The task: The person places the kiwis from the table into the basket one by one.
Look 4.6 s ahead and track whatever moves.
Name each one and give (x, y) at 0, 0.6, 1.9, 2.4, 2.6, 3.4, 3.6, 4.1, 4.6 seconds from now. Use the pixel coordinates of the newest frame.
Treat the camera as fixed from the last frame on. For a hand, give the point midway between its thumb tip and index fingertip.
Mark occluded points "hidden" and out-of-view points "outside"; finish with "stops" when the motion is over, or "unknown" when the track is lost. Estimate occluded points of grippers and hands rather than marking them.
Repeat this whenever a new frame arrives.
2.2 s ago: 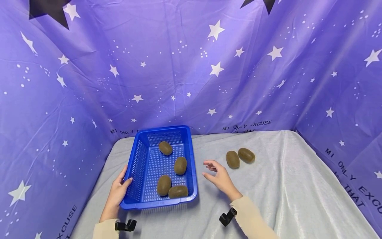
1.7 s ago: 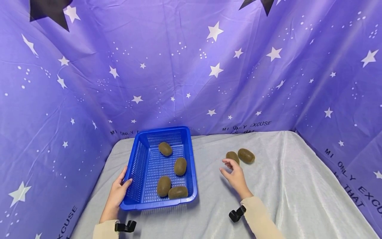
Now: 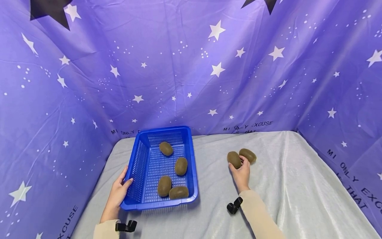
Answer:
brown kiwi: (234, 159) (235, 159) (217, 155) (206, 156) (204, 157) (191, 166) (190, 167) (187, 169) (187, 170)
right hand: (238, 160) (238, 160) (220, 156) (210, 157) (207, 158) (195, 167) (194, 167) (191, 170) (191, 170)

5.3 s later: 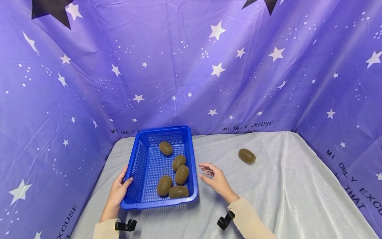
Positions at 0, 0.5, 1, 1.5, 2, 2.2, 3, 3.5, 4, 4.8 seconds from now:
right hand: (203, 171) (214, 172) (230, 173) (247, 170) (259, 166) (259, 164) (258, 159) (255, 157) (252, 156) (249, 155)

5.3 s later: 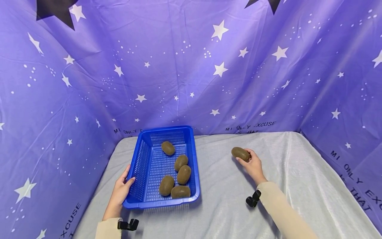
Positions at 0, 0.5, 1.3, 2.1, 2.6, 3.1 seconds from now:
brown kiwi: (241, 154) (235, 156) (223, 158) (213, 158) (207, 159) (197, 164)
right hand: (244, 154) (237, 156) (225, 159) (216, 159) (209, 160) (200, 165)

